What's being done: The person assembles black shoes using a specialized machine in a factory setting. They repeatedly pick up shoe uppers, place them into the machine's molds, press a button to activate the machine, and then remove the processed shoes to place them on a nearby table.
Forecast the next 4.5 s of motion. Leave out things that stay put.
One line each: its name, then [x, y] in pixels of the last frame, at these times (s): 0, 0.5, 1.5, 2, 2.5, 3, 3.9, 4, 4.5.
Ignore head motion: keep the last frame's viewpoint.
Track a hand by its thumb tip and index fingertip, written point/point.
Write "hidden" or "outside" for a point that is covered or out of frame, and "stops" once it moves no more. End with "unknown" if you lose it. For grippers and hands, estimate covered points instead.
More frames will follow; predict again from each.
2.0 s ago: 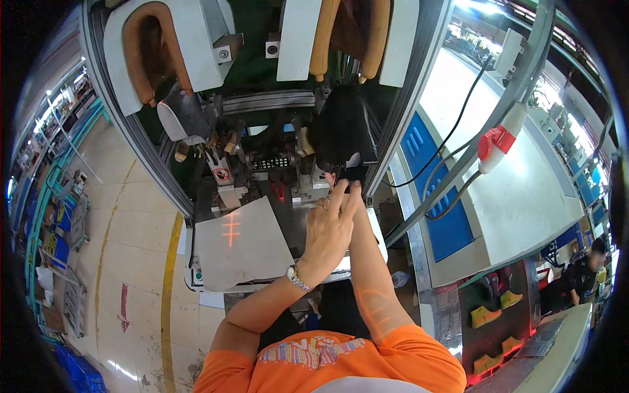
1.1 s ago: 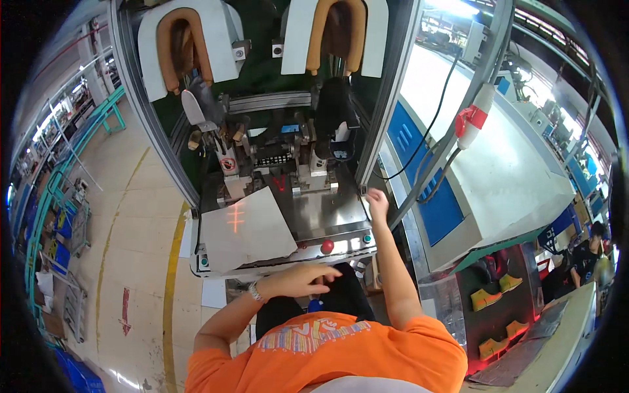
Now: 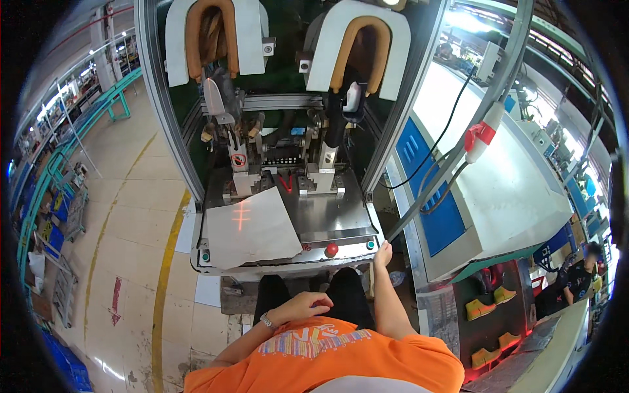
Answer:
left hand: [329, 310]/[331, 306] [335, 309]/[332, 311] [340, 302]/[320, 313] [339, 306]/[319, 317] [329, 300]/[314, 311] [345, 300]/[338, 307] [352, 320]/[340, 318] [351, 321]/[339, 319] [345, 328]/[334, 328]
right hand: [386, 240]/[384, 242] [387, 244]/[385, 245] [387, 244]/[385, 245] [387, 244]/[385, 244] [380, 245]/[382, 244] [398, 292]/[390, 295] [416, 319]/[423, 317] [417, 316]/[423, 314] [380, 236]/[382, 236]

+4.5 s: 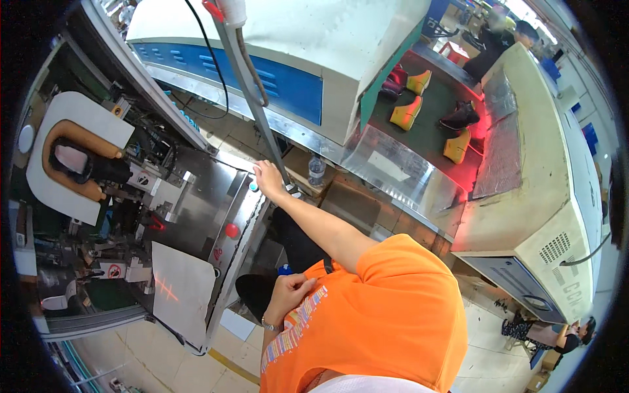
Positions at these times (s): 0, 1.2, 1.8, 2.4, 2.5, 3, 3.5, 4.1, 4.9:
black ankle boot upper: [83, 163] [83, 163] [83, 163] [83, 163] [83, 163] [83, 163] [83, 163] [83, 163] [101, 166]
left hand: [312, 281]/[307, 288] [309, 278]/[305, 284] [305, 278]/[300, 282] [308, 277]/[301, 288] [308, 276]/[302, 289] [303, 275]/[300, 289] [290, 275]/[287, 289] [215, 298]/[227, 312] [205, 297]/[191, 294]
right hand: [254, 167]/[256, 164] [256, 168]/[258, 165] [257, 167]/[259, 164] [262, 164]/[263, 161] [261, 163]/[263, 161] [261, 163]/[263, 160] [261, 164]/[263, 159] [207, 139]/[204, 129] [93, 159]/[74, 165]

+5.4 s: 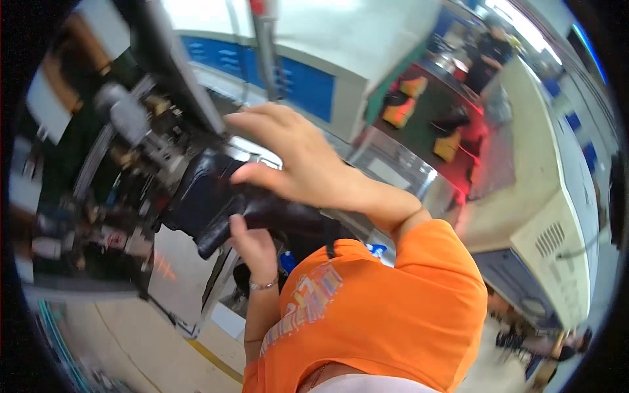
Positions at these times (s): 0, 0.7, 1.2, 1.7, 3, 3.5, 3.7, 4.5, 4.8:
black ankle boot upper: [231, 201] [423, 129] [428, 98] stops
black ankle boot upper: [450, 120] [450, 120] [450, 120] [450, 113] [359, 160] [310, 179] [329, 172] [326, 59] [340, 55]
left hand: [236, 214]/[235, 193] [283, 209]/[287, 206] [299, 164]/[296, 153] [359, 97]/[361, 65] [315, 160]/[343, 161] [272, 155]/[295, 153] [297, 148]/[316, 135] [364, 47]/[365, 45] [376, 45]/[372, 47]
right hand: [247, 187]/[242, 136] [430, 118]/[435, 122] [412, 143]/[413, 143] [448, 122]/[447, 127] [382, 179]/[366, 171] [412, 180]/[416, 176] [430, 205]/[439, 204] [434, 216]/[441, 213] [434, 218]/[441, 215]

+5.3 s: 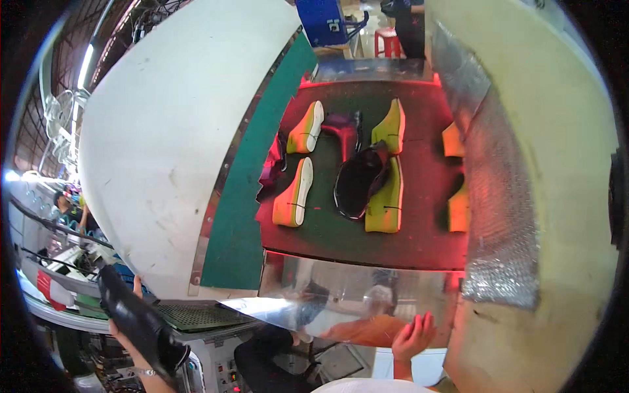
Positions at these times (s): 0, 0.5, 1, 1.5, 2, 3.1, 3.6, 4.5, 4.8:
black ankle boot upper: [141, 324] [124, 383] outside hidden outside hidden hidden hidden hidden
left hand: [106, 319]/[121, 284] [122, 338]/[138, 316] outside outside outside unknown
right hand: [410, 326]/[419, 318] [414, 314]/[423, 306] [336, 324]/[339, 322] outside outside unknown

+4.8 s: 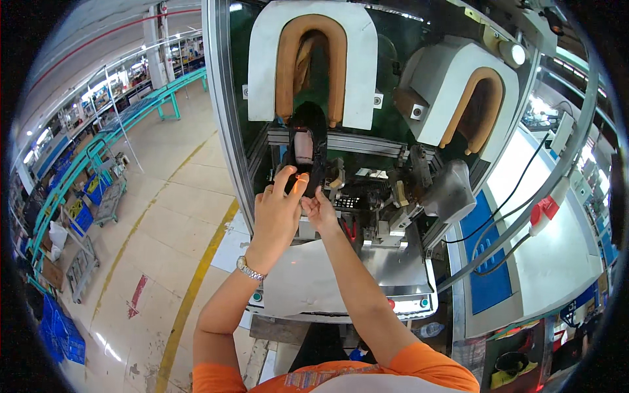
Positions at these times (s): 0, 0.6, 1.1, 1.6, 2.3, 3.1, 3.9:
black ankle boot upper: [516, 368] [516, 368] [516, 368] [516, 368] [511, 361] [496, 373] [475, 333]
left hand: [295, 201]/[303, 179] [256, 224]/[247, 201] [297, 313]/[294, 303] [327, 320]/[324, 313] [328, 309]/[323, 305] [252, 308]/[263, 308] [417, 278]/[420, 267]
right hand: [320, 188]/[315, 193] [323, 231]/[321, 228] [423, 353]/[421, 350] [463, 365]/[465, 363] [508, 341]/[508, 347] [504, 377]/[507, 368] [464, 297]/[456, 292]

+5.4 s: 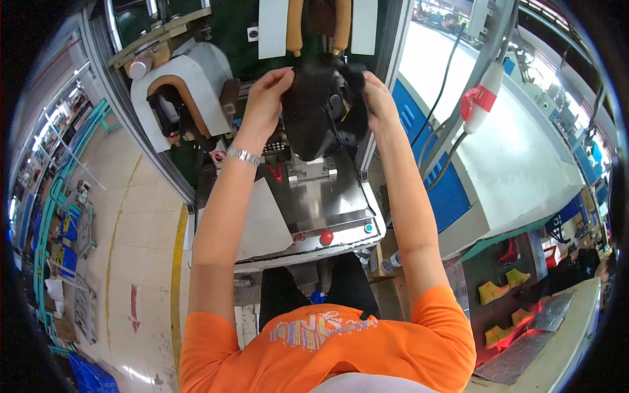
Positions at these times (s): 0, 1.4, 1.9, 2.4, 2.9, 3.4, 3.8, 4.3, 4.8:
black ankle boot upper: [322, 106] [328, 98] [322, 101] [322, 85] stops
left hand: [291, 75]/[295, 73] [333, 171]/[342, 143] [325, 171]/[333, 148] [257, 204]/[256, 190] [255, 236]/[254, 227] [285, 264]/[288, 268] [269, 244]/[268, 251] [165, 177]/[176, 182] [183, 193]/[195, 198]
right hand: [354, 77]/[353, 75] [336, 139]/[325, 138] [321, 151]/[313, 150] [364, 199]/[373, 194] [368, 222]/[381, 215] [378, 221]/[379, 217] [382, 220]/[386, 218] stops

